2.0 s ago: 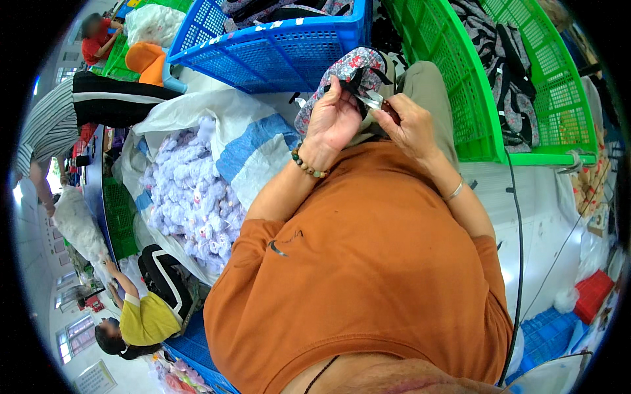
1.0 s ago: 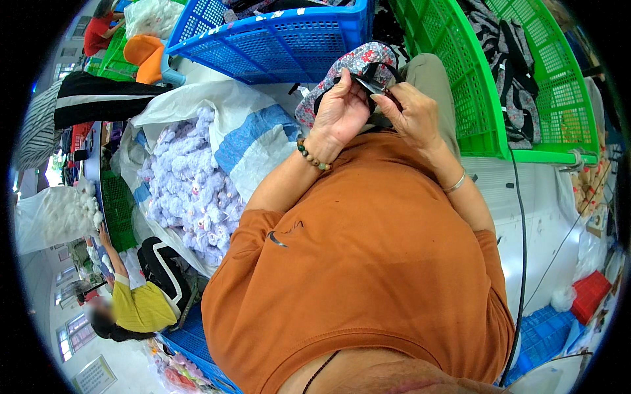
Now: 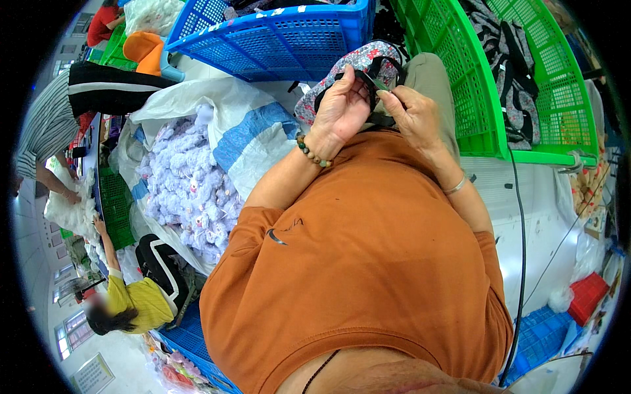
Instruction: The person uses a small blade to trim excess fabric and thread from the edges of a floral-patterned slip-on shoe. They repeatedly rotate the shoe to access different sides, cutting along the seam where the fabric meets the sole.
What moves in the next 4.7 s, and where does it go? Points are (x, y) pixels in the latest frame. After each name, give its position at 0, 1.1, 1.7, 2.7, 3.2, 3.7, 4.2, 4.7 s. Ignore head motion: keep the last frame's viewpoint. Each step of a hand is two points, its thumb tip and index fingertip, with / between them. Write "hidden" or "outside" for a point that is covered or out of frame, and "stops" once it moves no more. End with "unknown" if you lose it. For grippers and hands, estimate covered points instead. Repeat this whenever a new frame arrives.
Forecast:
floral slip-on shoe: (352, 72) (353, 73) (353, 76) (355, 72) (346, 68) (356, 73) (336, 75) (330, 81)
small thread snips: (385, 90) (390, 88) (385, 91) (388, 85) (410, 82) (405, 84) (391, 99) (364, 86)
left hand: (344, 65)/(363, 60) (342, 66)/(361, 62) (345, 69)/(365, 65) (343, 67)/(364, 64) (311, 56)/(340, 47) (350, 80)/(358, 62) (374, 102)/(372, 87) (383, 106)/(382, 96)
right hand: (380, 95)/(393, 103) (385, 96)/(395, 98) (383, 98)/(392, 105) (381, 91)/(387, 87) (399, 89)/(402, 90) (389, 89)/(399, 85) (385, 109)/(405, 103) (367, 94)/(373, 79)

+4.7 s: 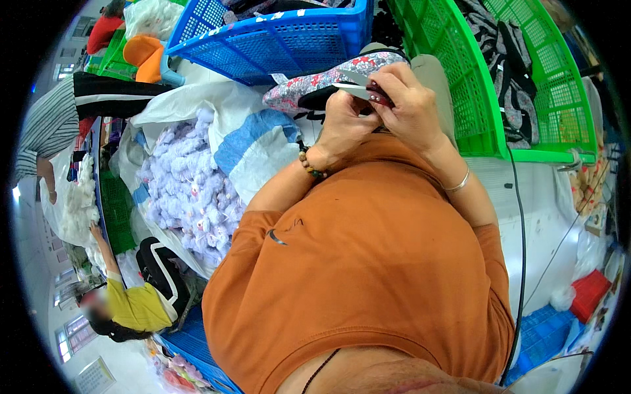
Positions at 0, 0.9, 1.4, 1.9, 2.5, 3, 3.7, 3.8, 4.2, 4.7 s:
floral slip-on shoe: (330, 84) (356, 74) (360, 73) (351, 77) (364, 92) (361, 73) (349, 92) (348, 94) (345, 97) (356, 101)
small thread snips: (365, 88) (405, 93) (379, 96) (402, 103) (404, 89) (402, 83) (377, 87) (376, 88) (376, 91) (404, 65)
left hand: (383, 107)/(382, 97) (359, 93)/(356, 67) (326, 65)/(338, 64) (311, 62)/(338, 52) (363, 166)/(386, 122) (353, 92)/(350, 65) (355, 113)/(354, 86) (356, 115)/(354, 90) (354, 116)/(352, 91) (359, 120)/(358, 92)
right hand: (368, 95)/(373, 81) (401, 102)/(414, 100) (371, 110)/(389, 97) (392, 113)/(404, 105) (390, 107)/(379, 88) (369, 113)/(380, 91) (370, 100)/(393, 97) (367, 100)/(390, 98) (365, 102)/(390, 104) (398, 76)/(414, 89)

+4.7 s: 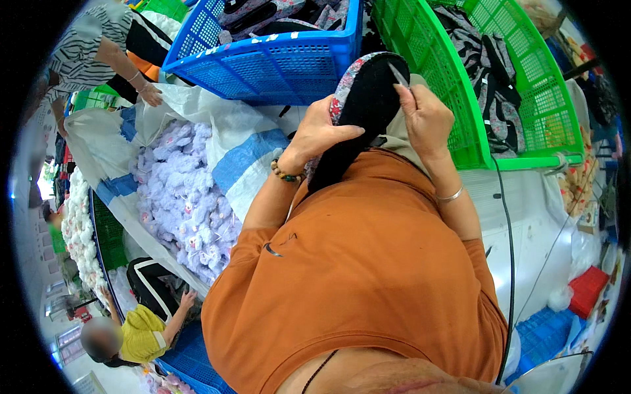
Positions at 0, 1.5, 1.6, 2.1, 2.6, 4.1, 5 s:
floral slip-on shoe: (359, 112) (368, 128) (361, 132) (361, 130) (365, 138) (431, 165) (357, 236)
small thread snips: (401, 79) (398, 107) (396, 108) (383, 110) (368, 113) (473, 166) (412, 205)
left hand: (362, 130)/(360, 105) (353, 131)/(357, 121) (339, 116)/(333, 107) (342, 139)/(349, 114) (344, 144)/(355, 117) (420, 130)/(452, 104) (368, 211)/(375, 206)
right hand: (396, 89)/(410, 101) (386, 118)/(400, 118) (384, 120)/(398, 120) (378, 124)/(385, 112) (375, 118)/(375, 110) (455, 164)/(477, 152) (399, 215)/(396, 211)

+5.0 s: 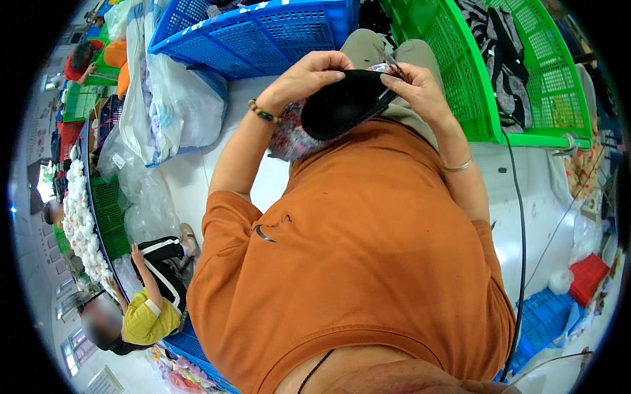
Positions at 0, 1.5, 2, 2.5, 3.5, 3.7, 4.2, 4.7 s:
floral slip-on shoe: (333, 110) (305, 115) (307, 121) (306, 109) (310, 87) (311, 85) (313, 72) (321, 19)
small thread snips: (396, 69) (367, 64) (346, 84) (339, 73) (348, 48) (366, 35) (403, 10) outside
left hand: (344, 78)/(353, 75) (333, 78)/(340, 80) (318, 78)/(328, 78) (311, 66)/(320, 67) (318, 50)/(327, 51) (319, 50)/(328, 51) (319, 38)/(328, 40) outside
right hand: (382, 79)/(378, 80) (353, 82)/(355, 65) (338, 95)/(355, 81) (333, 81)/(359, 81) (340, 53)/(368, 59) (357, 39)/(383, 52) (389, 14)/(394, 4) outside

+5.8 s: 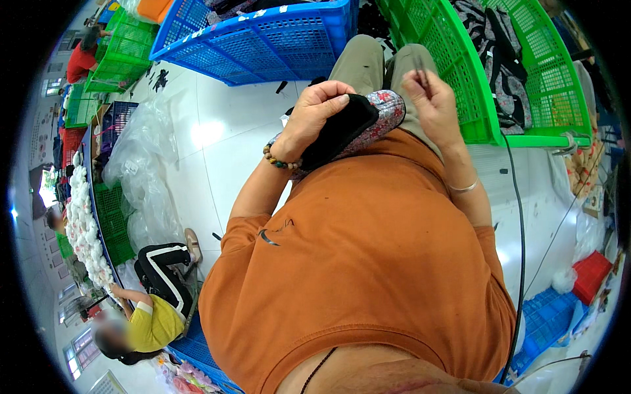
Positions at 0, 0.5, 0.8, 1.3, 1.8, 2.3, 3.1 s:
floral slip-on shoe: (347, 128) (349, 129) (347, 125) (343, 118) (357, 122) (356, 134) (358, 137)
small thread snips: (421, 73) (408, 87) (406, 96) (400, 84) (401, 93) (392, 112) (394, 115)
left hand: (348, 99)/(354, 97) (349, 96)/(356, 93) (342, 91)/(348, 87) (342, 97)/(335, 98) (357, 106)/(364, 94) (359, 120)/(370, 111) (360, 122)/(371, 114)
right hand: (402, 81)/(404, 85) (390, 95)/(396, 94) (389, 107)/(396, 98) (388, 98)/(390, 98) (392, 108)/(410, 98) (389, 124)/(412, 112) (394, 124)/(412, 115)

